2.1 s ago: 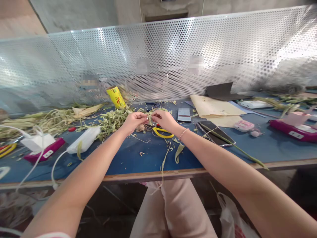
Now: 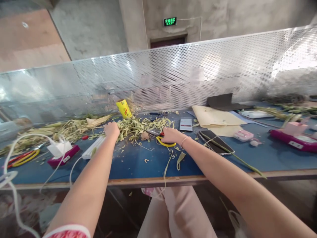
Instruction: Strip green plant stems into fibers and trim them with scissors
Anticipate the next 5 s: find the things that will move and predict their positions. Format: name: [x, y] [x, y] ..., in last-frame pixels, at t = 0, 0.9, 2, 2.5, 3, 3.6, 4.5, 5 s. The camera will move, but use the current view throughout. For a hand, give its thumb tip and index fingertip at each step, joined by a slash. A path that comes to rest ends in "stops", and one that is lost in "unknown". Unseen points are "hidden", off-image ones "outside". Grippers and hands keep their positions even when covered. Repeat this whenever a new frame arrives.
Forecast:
yellow and red handled scissors: [160, 137] [157, 129] [158, 128] [157, 127] [157, 128] [156, 128] [161, 135] [161, 135]
pale green plant stem: hidden [137, 117] [145, 116] [142, 117] [136, 117] [137, 118] [141, 120] [141, 119]
right hand: [163, 139]/[164, 134] [158, 133]/[161, 130] [155, 130]/[160, 132] [155, 129]/[160, 131] [155, 132]/[161, 130] [153, 131]/[159, 131] [161, 135]/[166, 134] [161, 136]/[166, 134]

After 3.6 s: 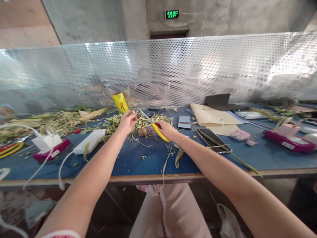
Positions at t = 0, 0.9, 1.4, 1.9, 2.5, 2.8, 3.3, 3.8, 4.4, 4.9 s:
yellow and red handled scissors: [155, 125] [159, 132] [159, 132] [157, 121] [154, 122] [155, 121] [154, 121] [153, 120] [156, 117] [155, 120]
left hand: [137, 114]/[133, 112] [143, 118]/[139, 113] [142, 117]/[140, 114] [133, 112]/[134, 112] [131, 112]/[131, 111] [131, 113]/[132, 112] [134, 114]/[135, 113] [133, 114]/[134, 113] [134, 112]/[134, 112] [136, 112]/[134, 112]
right hand: [151, 127]/[157, 128] [158, 132]/[163, 131] [159, 133]/[163, 131] [157, 126]/[161, 122] [154, 128]/[158, 121] [155, 128]/[158, 119] [155, 128]/[158, 120] [156, 127]/[157, 120] [158, 124]/[159, 118] [156, 126]/[159, 120]

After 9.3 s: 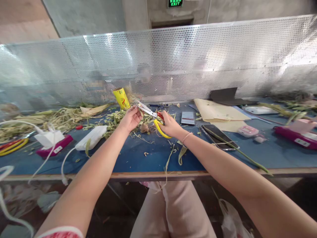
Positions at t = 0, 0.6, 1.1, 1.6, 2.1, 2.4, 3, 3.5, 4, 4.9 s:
yellow and red handled scissors: [155, 116] [155, 116] [155, 115] [158, 112] [160, 112] [160, 113] [158, 117] stops
right hand: [156, 123]/[159, 118] [155, 123]/[158, 117] [157, 122]/[158, 118] [159, 119]/[162, 117] [160, 119]/[164, 116] [160, 120]/[163, 116] stops

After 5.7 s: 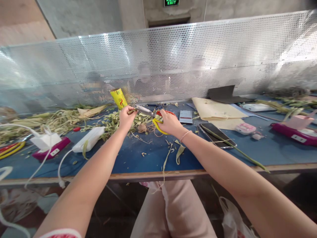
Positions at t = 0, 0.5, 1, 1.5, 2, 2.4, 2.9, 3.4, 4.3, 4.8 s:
yellow and red handled scissors: [154, 115] [154, 115] [156, 115] [155, 115] [154, 115] [154, 115] [154, 115] [155, 114] [157, 124] [164, 128]
pale green plant stem: [132, 110] [131, 110] [131, 110] [132, 111] [132, 111] [132, 111] [132, 110] [132, 110] [142, 117] hidden
left hand: [137, 111]/[135, 111] [137, 111]/[134, 110] [136, 111]/[133, 109] [137, 112]/[135, 110] [137, 112]/[134, 110] [137, 112]/[135, 111] [137, 111]/[135, 111] [137, 112]/[134, 110] [145, 119]/[144, 118] [117, 121]/[117, 118]
right hand: [157, 121]/[160, 117] [157, 121]/[159, 116] [158, 121]/[161, 115] [157, 122]/[160, 117] [156, 122]/[160, 117] [157, 121]/[159, 117] [158, 121]/[159, 116] [158, 119]/[159, 116] [157, 125]/[155, 123] [166, 124]/[165, 124]

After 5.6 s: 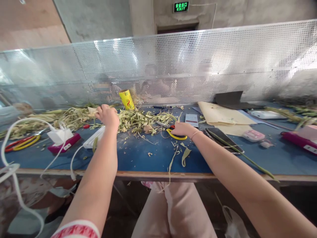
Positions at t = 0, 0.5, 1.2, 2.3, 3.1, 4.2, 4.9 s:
yellow and red handled scissors: [171, 130] [170, 128] [167, 115] [161, 120] stops
leafy green plant stem: [106, 108] [118, 102] [116, 104] [147, 110] [125, 110] [130, 114] [135, 115]
left hand: [114, 112]/[117, 113] [120, 109]/[124, 104] [120, 102]/[114, 103] [146, 114]/[142, 113] [126, 112]/[125, 107] [131, 122]/[133, 120] [137, 117]/[138, 115]
right hand: [173, 132]/[176, 127] [172, 131]/[174, 129] [171, 122]/[173, 120] [159, 124]/[165, 123] stops

